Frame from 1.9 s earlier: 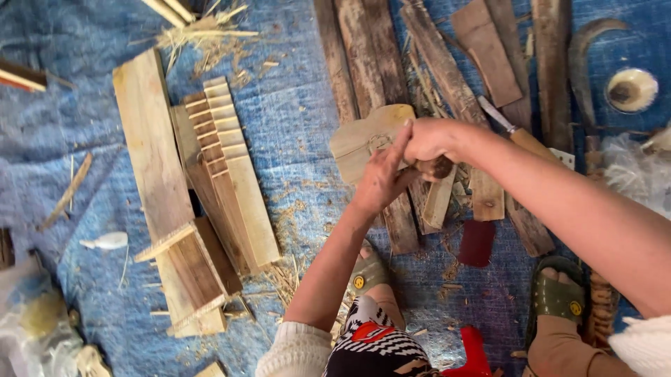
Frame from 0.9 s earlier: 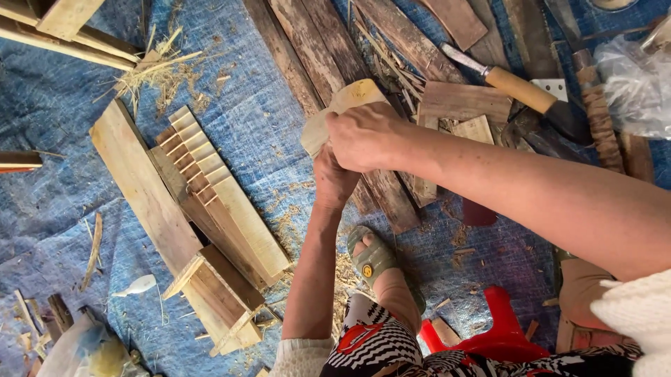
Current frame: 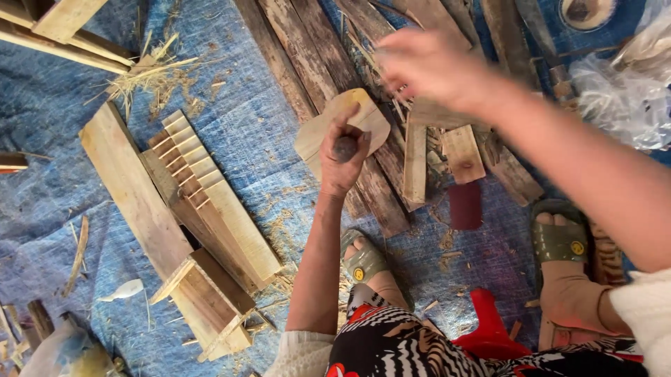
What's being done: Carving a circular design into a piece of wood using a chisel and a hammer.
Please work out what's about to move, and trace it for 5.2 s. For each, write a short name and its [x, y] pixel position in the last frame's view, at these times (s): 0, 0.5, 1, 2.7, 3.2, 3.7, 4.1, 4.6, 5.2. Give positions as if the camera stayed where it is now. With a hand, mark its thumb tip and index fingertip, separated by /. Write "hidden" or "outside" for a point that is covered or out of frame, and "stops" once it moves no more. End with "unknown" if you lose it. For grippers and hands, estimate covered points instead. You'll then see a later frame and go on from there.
chisel with dark brown wooden handle: [344, 147] [375, 149] [348, 148] [360, 160] [375, 174] [374, 169] [373, 145] [423, 178] [410, 166]
claw hammer with black handle: [539, 150] [539, 150] [559, 167] [442, 248] [424, 225] [437, 201] [557, 150] [515, 180] [507, 183]
light wooden plaque with carved circle: [341, 134] [341, 134] [341, 134] [341, 134] [341, 134] [341, 134] [341, 134] [341, 134] [292, 146]
left hand: [369, 139]/[356, 109] [392, 146]/[389, 136] [376, 140]/[371, 134] [381, 166]/[377, 156] [388, 179]/[388, 167] [390, 168]/[388, 154] [395, 156]/[385, 135] [429, 185]/[429, 160] [368, 179]/[331, 137]
right hand: [383, 63]/[376, 58] [517, 102]/[523, 96] [566, 184]/[575, 170] [534, 258]/[558, 274] [442, 224]/[456, 206] [443, 207]/[455, 189] [560, 165]/[592, 162] [515, 156]/[521, 141] [444, 184]/[435, 158]

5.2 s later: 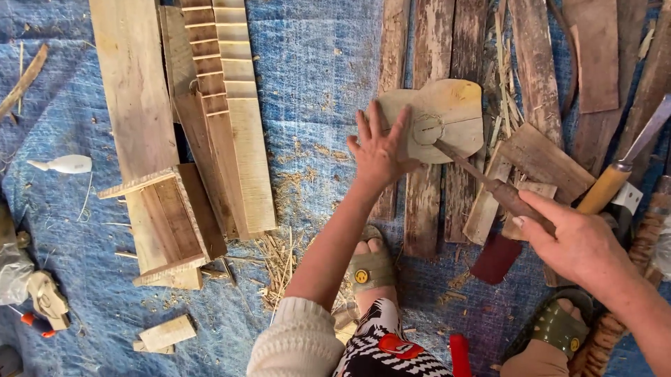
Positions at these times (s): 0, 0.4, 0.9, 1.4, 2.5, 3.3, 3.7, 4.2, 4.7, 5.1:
chisel with dark brown wooden handle: [495, 188] [511, 186] [508, 176] [504, 155] [509, 159] [514, 150] [523, 171] [498, 167] [496, 186] [478, 189]
claw hammer with black handle: [598, 258] [603, 264] [611, 272] [611, 272] hidden [618, 275] [649, 290] [608, 288] [620, 269] [639, 264]
light wooden plaque with carved circle: [429, 123] [432, 121] [436, 115] [437, 114] [409, 119] stops
left hand: [421, 171]/[408, 105] [423, 167]/[406, 110] [426, 168]/[402, 121] [429, 170]/[403, 124] [532, 168]/[552, 152] [539, 160]/[550, 149] [540, 182]/[557, 169] [514, 184]/[522, 158] [514, 203]/[528, 188] [484, 202]/[488, 165]
right hand: [532, 228]/[528, 194] [554, 215]/[547, 191] [549, 209]/[547, 179] [543, 193]/[529, 160] [622, 207]/[639, 192] [604, 267]/[617, 270] [619, 299]/[655, 278] [557, 279]/[580, 268] [587, 253]/[613, 248] [583, 248]/[603, 227]

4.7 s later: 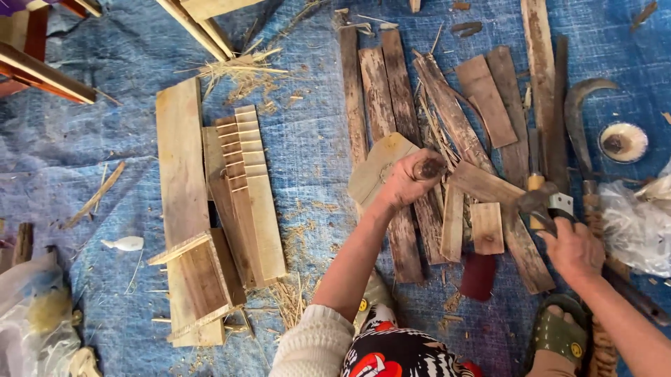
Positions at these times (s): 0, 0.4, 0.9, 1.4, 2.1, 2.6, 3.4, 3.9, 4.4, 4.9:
chisel with dark brown wooden handle: [425, 169] [417, 176] [446, 207] [456, 194] [457, 178] [442, 171] [439, 164] [434, 157] [428, 147] [421, 144]
claw hammer with black handle: [577, 243] [596, 238] [596, 238] [596, 238] [596, 238] [596, 238] [596, 238] [596, 238] [596, 238] [605, 237]
left hand: [440, 178]/[443, 164] [426, 186]/[416, 157] [416, 244]/[408, 211] [407, 222]/[403, 202] [404, 208]/[382, 181] [402, 207]/[382, 183] [400, 206]/[382, 183] [397, 207]/[379, 184] [445, 147]/[440, 126] [446, 144]/[441, 141]
right hand: [543, 233]/[559, 223] [512, 211]/[523, 195] [445, 211]/[445, 191] [477, 211]/[476, 195] [482, 188]/[484, 177] [465, 179]/[465, 169] [462, 168]/[463, 157] [451, 157]/[450, 151] [457, 141]/[451, 114] [579, 235]/[593, 229]

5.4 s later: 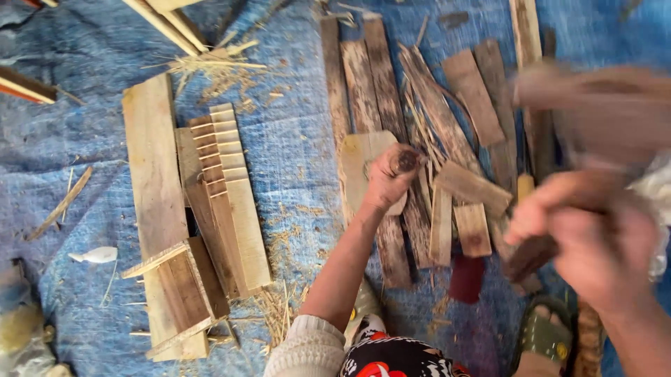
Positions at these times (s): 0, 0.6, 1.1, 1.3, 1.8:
chisel with dark brown wooden handle: [403, 161] [397, 177] [400, 180] [401, 178] [433, 235]
claw hammer with black handle: [587, 178] [476, 212] [486, 244] [521, 221] [533, 238]
left hand: [422, 164]/[416, 159] [412, 178]/[409, 164] [416, 179]/[414, 173] [415, 182]/[411, 171] [441, 238]/[442, 230]
right hand: [567, 220]/[548, 209] [469, 210]/[467, 221] [463, 240]/[462, 233] [496, 205]/[509, 214] [507, 225]/[520, 216]

